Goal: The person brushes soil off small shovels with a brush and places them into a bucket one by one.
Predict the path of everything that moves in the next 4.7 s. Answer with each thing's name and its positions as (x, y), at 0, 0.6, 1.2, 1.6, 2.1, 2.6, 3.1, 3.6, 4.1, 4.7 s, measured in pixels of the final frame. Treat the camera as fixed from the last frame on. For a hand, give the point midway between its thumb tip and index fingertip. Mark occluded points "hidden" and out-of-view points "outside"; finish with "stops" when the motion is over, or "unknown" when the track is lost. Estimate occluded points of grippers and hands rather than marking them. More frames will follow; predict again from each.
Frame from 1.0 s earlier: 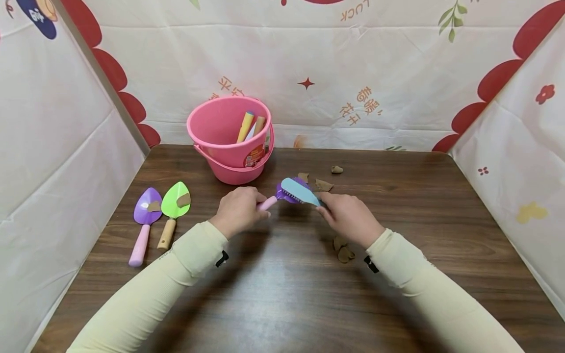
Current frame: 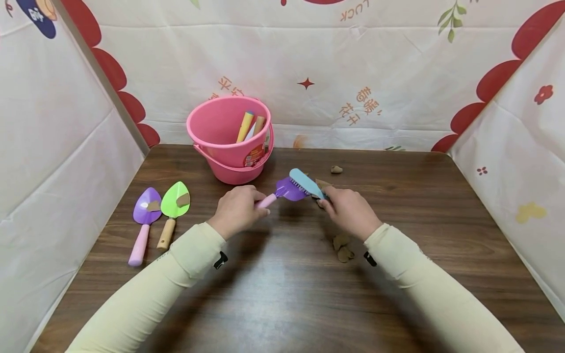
purple square shovel with pink handle: (282, 192) (280, 195) (283, 193) (283, 194) (280, 184) (221, 126) (212, 141) hidden hidden (258, 130)
light blue brush: (309, 185) (302, 190) (317, 184) (306, 188) (327, 183) (361, 186) (361, 187) (355, 186) stops
left hand: (277, 209) (280, 209) (278, 210) (279, 210) (275, 203) (210, 148) (213, 134) (235, 133) (246, 127) (203, 141)
right hand: (331, 201) (326, 205) (338, 200) (329, 204) (348, 197) (379, 201) (381, 204) (374, 202) stops

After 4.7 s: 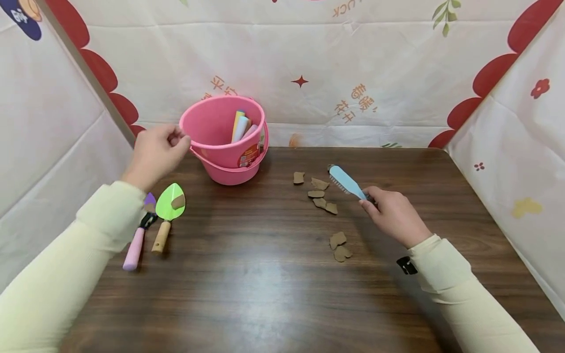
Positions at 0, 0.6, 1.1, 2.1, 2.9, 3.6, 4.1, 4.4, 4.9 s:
green shovel with wooden handle: (168, 215) (168, 213) (175, 214) (280, 197) (280, 201) (278, 196) stops
light blue brush: (349, 184) (345, 188) (344, 188) (298, 194) (305, 195) (300, 194) (303, 189) (305, 188) (317, 176)
left hand: (195, 142) (177, 236) (175, 236) (272, 213) (275, 216) (276, 209) (277, 203) stops
right hand: (369, 201) (365, 204) (364, 204) (320, 207) (330, 207) (323, 205) (327, 203) (329, 201) (340, 193)

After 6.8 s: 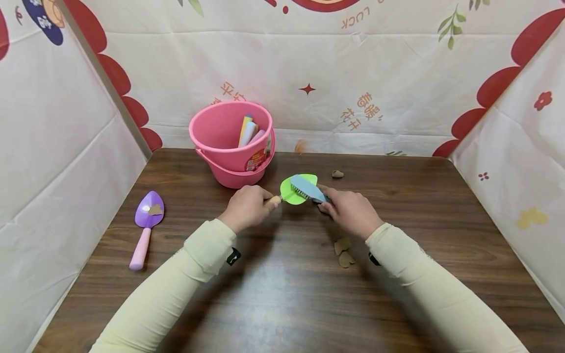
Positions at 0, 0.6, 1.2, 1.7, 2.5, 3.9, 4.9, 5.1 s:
green shovel with wooden handle: (287, 194) (285, 196) (284, 196) (286, 194) (275, 186) (278, 198) stops
light blue brush: (311, 189) (326, 177) (333, 180) (309, 194) (331, 181) (325, 184) (303, 197) (313, 190)
left hand: (287, 203) (283, 204) (283, 202) (285, 201) (272, 198) (274, 205) (278, 212) (277, 212)
right hand: (333, 204) (346, 192) (356, 196) (334, 206) (352, 196) (346, 199) (325, 210) (336, 207)

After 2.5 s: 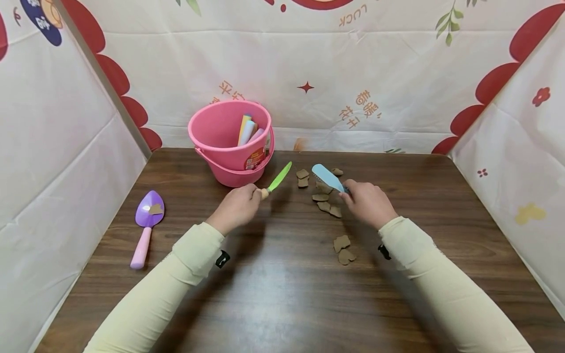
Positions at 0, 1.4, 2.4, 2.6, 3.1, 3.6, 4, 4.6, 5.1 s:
green shovel with wooden handle: (274, 184) (277, 196) stops
light blue brush: (330, 179) (324, 183) (302, 196) (312, 189) (320, 179) (313, 189) (319, 179) (322, 187) (295, 192)
left hand: (271, 196) (274, 203) (277, 210) (276, 210) (279, 210) (280, 211) (279, 210) stops
right hand: (351, 194) (345, 197) (324, 208) (335, 205) (342, 196) (335, 205) (340, 196) (343, 200) (322, 205)

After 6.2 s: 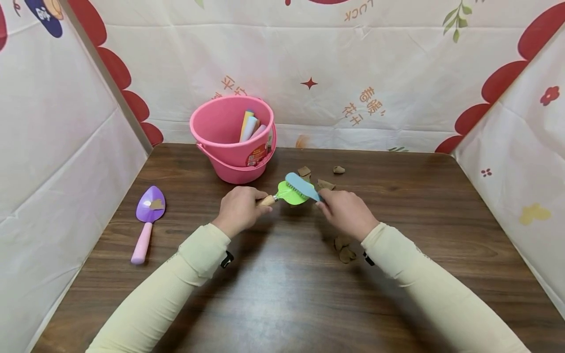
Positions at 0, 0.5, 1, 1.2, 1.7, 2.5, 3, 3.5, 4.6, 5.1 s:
green shovel with wooden handle: (282, 194) (277, 186) (201, 89) (205, 115) (228, 121) (258, 129) stops
purple pointed shovel with pink handle: (148, 218) (148, 218) (148, 218) (148, 218) (148, 218) (148, 218) (148, 218) (150, 219) (237, 196) (282, 189)
light blue brush: (305, 187) (335, 181) (336, 181) (329, 186) (331, 188) (330, 190) (337, 189) (336, 190) (328, 182) (319, 184)
left hand: (280, 205) (271, 198) (198, 102) (204, 111) (234, 133) (265, 123) (185, 160) (160, 236) (233, 212) (277, 202)
right hand: (328, 205) (353, 195) (355, 196) (350, 200) (351, 203) (350, 204) (357, 203) (357, 204) (349, 197) (341, 202)

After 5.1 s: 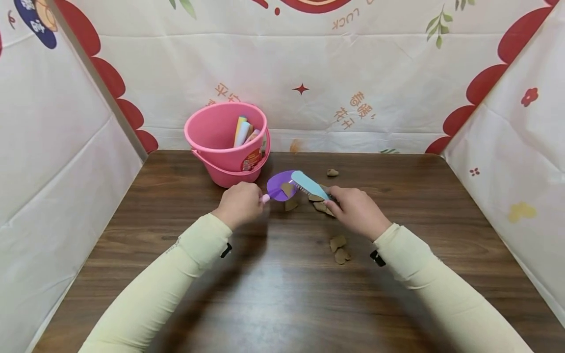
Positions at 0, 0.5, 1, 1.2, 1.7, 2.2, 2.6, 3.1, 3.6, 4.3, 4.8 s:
light blue brush: (312, 186) (299, 196) (307, 189) (295, 198) (317, 184) (299, 198) (315, 190) (296, 198) (310, 187) (308, 191) (292, 200)
right hand: (333, 203) (323, 209) (328, 204) (321, 212) (337, 201) (322, 214) (336, 207) (320, 214) (332, 204) (331, 207) (319, 215)

